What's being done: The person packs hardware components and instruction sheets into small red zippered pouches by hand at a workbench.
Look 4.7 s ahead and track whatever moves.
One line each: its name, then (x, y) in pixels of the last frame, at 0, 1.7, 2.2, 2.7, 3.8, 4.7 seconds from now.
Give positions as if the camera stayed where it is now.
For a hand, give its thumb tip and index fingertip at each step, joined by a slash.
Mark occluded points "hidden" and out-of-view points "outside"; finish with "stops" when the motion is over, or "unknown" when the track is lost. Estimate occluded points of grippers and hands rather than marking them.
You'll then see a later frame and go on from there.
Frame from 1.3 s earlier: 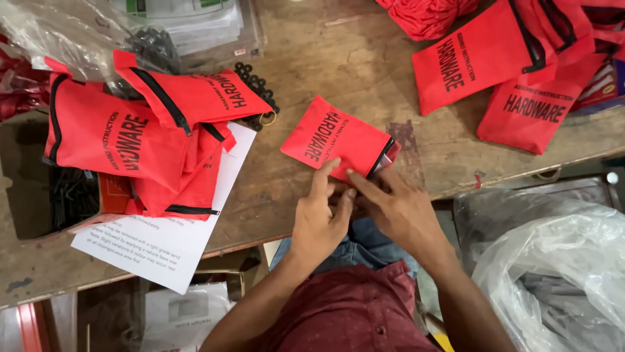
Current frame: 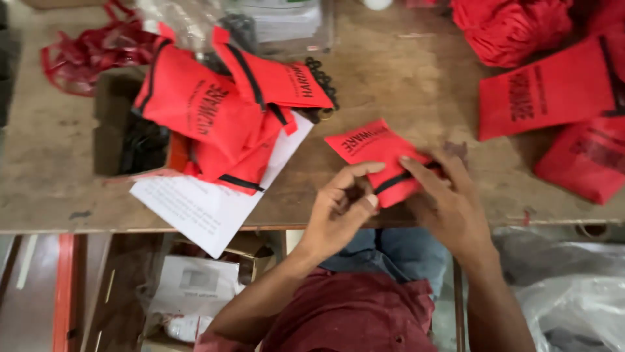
red zippered hardware pouch: (385, 162) hidden hidden hidden (299, 121) (299, 121)
large clear packet with instruction sheet: hidden hidden outside outside (474, 139) (400, 151)
small clear packet with white contents: hidden hidden hidden hidden (398, 173) (384, 188)
right hand: (410, 194)/(414, 158) outside outside outside (548, 162)/(560, 182) (379, 174)/(413, 119)

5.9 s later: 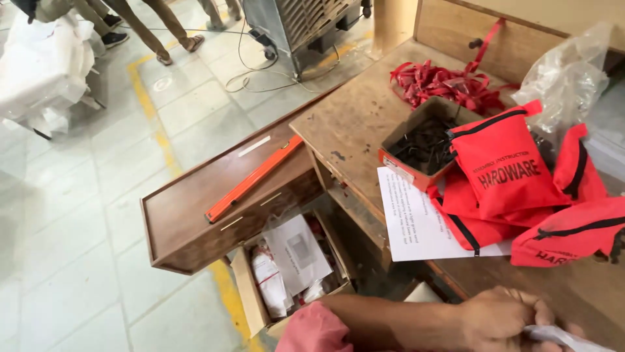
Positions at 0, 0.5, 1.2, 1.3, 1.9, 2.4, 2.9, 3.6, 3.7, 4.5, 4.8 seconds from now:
large clear packet with instruction sheet: (571, 340) outside outside outside outside outside outside outside outside hidden hidden
left hand: (535, 332)/(538, 331) outside outside outside outside outside outside outside outside outside outside

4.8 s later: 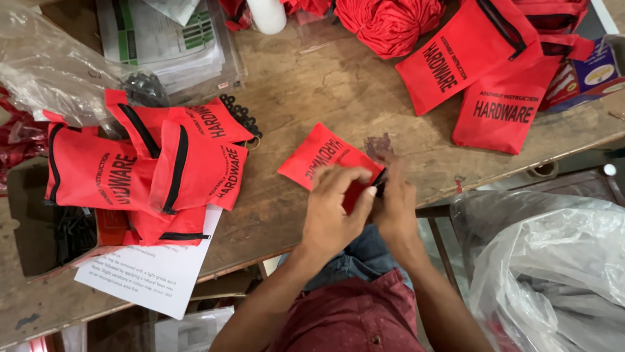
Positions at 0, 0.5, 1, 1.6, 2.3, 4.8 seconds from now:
red zippered hardware pouch: (330, 166) (332, 170) (333, 165) (336, 173) (338, 175) (239, 141)
left hand: (369, 191)/(364, 179) (369, 200)/(362, 161) (339, 225)/(318, 192) (325, 228)/(310, 202) (313, 236)/(316, 210) (301, 221)/(300, 211)
right hand: (371, 189)/(383, 152) (391, 193)/(384, 172) (353, 227)/(344, 206) (363, 204)/(364, 194) (388, 180)/(393, 169) (573, 340)/(581, 317)

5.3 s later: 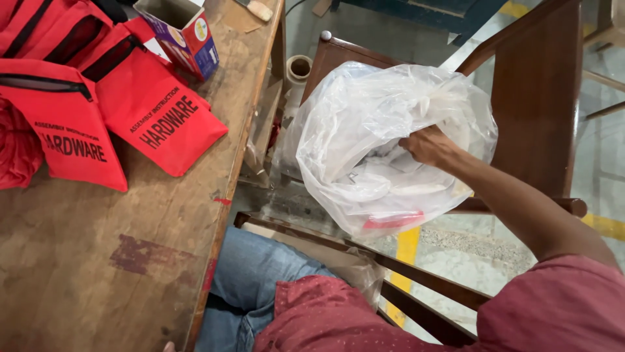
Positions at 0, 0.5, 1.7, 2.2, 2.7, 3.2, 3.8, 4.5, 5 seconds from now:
large clear packet with instruction sheet: hidden (407, 160) (147, 241) (128, 312) (123, 307) (171, 313) (129, 350) (149, 323) (121, 336)
right hand: (407, 145)/(401, 143) (420, 136)/(421, 128) (107, 244)/(88, 276) (90, 268)/(91, 263) (138, 305)/(125, 287) (165, 262)/(179, 267) (163, 337)/(84, 337) (160, 337)/(135, 306) (152, 340)/(93, 306)

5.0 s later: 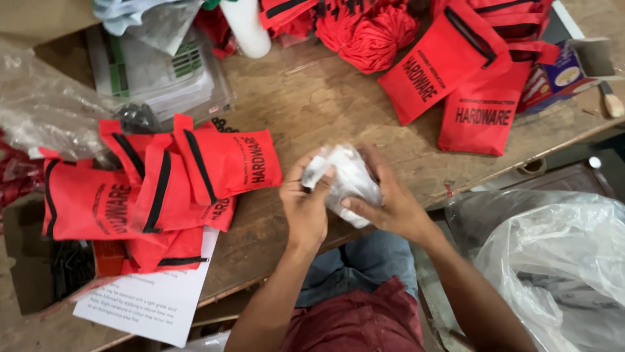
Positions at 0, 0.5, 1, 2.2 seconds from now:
red zippered hardware pouch: (441, 65) (441, 65) (441, 65) (346, 144)
large clear packet with instruction sheet: (344, 183) (355, 176) (388, 170) (463, 182)
left hand: (336, 171)/(325, 152) (343, 172)/(324, 147) (393, 159)/(389, 139) (347, 125)/(376, 117)
right hand: (347, 203)/(357, 154) (368, 190)/(372, 157) (385, 173)/(388, 159) (462, 174)/(464, 154)

